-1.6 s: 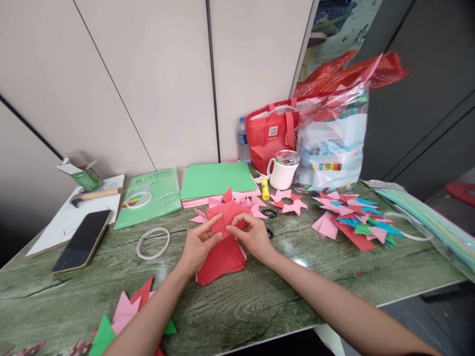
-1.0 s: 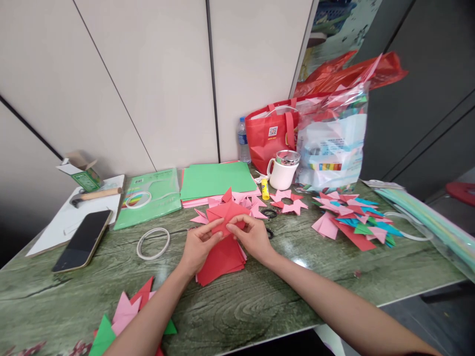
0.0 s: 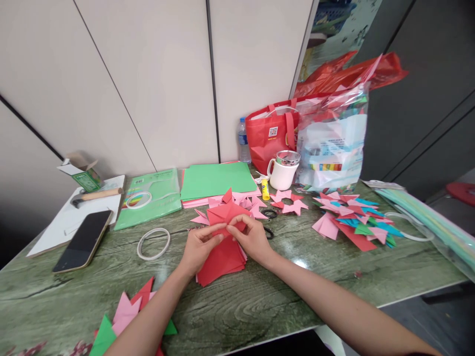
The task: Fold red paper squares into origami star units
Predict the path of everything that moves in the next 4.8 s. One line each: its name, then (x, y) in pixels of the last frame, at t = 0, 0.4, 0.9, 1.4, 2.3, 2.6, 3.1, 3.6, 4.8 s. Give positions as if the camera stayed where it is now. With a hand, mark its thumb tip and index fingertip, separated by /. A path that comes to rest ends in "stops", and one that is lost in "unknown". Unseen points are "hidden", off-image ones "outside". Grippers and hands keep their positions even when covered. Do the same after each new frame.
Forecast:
red origami paper piece: (227, 218) (227, 218) (223, 219) (230, 229) (220, 225) (220, 227) (219, 229) (219, 225) (222, 217)
left hand: (225, 237)/(226, 226) (226, 236)/(226, 224) (220, 234)/(221, 223) (223, 241)/(225, 235) (213, 225)/(212, 212) (214, 227)/(214, 214) (215, 228)/(216, 217) (215, 228)/(217, 216) (222, 231)/(220, 215)
right hand: (229, 226)/(230, 227) (228, 234)/(228, 226) (234, 233)/(225, 224) (243, 211)/(238, 208) (234, 234)/(220, 227) (229, 236)/(227, 216) (230, 240)/(228, 233) (223, 245)/(227, 237) (226, 232)/(233, 224)

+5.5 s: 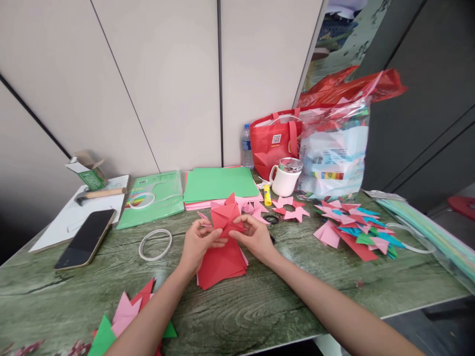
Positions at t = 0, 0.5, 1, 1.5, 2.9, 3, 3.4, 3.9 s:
left hand: (222, 230)/(215, 225) (226, 234)/(217, 244) (226, 235)/(221, 242) (228, 235)/(221, 242) (229, 234)/(222, 237) (229, 234)/(222, 237) (230, 237)/(222, 238) (231, 239)/(228, 229)
right hand: (230, 233)/(235, 224) (225, 247)/(223, 232) (225, 245)/(228, 235) (226, 244)/(229, 232) (227, 236)/(227, 228) stops

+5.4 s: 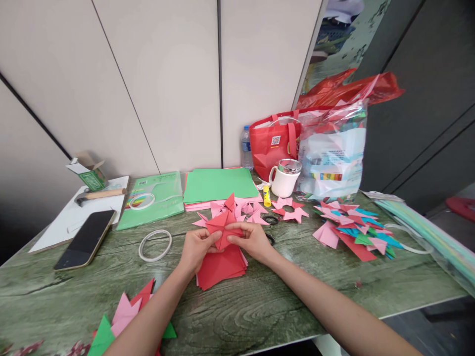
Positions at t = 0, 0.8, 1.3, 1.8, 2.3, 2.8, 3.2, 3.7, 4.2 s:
left hand: (225, 234)/(216, 243) (227, 236)/(221, 242) (224, 232)/(221, 241) (222, 231)/(219, 240) (230, 237)/(221, 246) (231, 239)/(222, 245) (230, 238)/(222, 244) (231, 240)/(222, 245) (233, 242)/(225, 245)

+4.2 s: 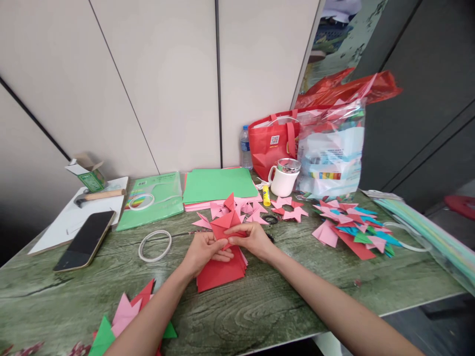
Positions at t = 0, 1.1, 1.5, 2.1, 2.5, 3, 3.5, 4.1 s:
left hand: (232, 241)/(225, 245) (230, 238)/(218, 232) (231, 241)/(223, 239) (227, 236)/(222, 233) stops
right hand: (227, 241)/(224, 234) (229, 237)/(226, 227) (229, 242)/(226, 227) (241, 235)/(232, 216) (231, 230)/(240, 222) (230, 231)/(239, 225) (232, 232)/(240, 223) (232, 237)/(236, 222)

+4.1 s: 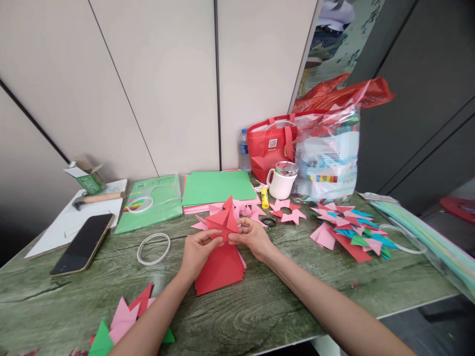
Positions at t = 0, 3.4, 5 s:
red origami paper piece: (223, 223) hidden (206, 220)
pack of colored paper with pink printed cover: hidden (80, 180) (125, 194)
right hand: (231, 240)/(235, 225) (157, 222)/(151, 217) (116, 199)/(106, 197)

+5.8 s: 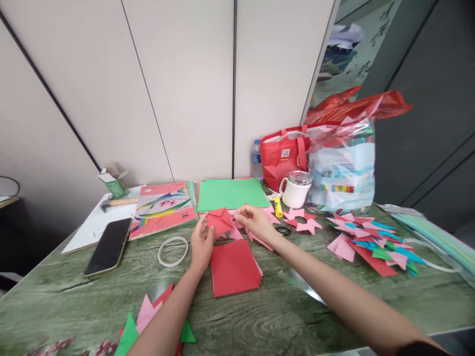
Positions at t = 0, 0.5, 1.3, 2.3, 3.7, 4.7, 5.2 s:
red origami paper piece: (220, 222) (240, 233) (242, 249) (236, 239) (240, 247) (243, 259) (243, 258)
left hand: (215, 226)/(207, 212) (237, 235)/(229, 217) (236, 235)/(236, 240) (229, 230)/(230, 232) (236, 236)/(235, 248) (244, 246)/(237, 256) (244, 243)/(242, 254)
right hand: (233, 214)/(236, 219) (248, 233)/(247, 234) (244, 234)/(250, 242) (247, 236)/(248, 230) (243, 239)/(241, 239) (242, 239)/(248, 250) (242, 237)/(252, 247)

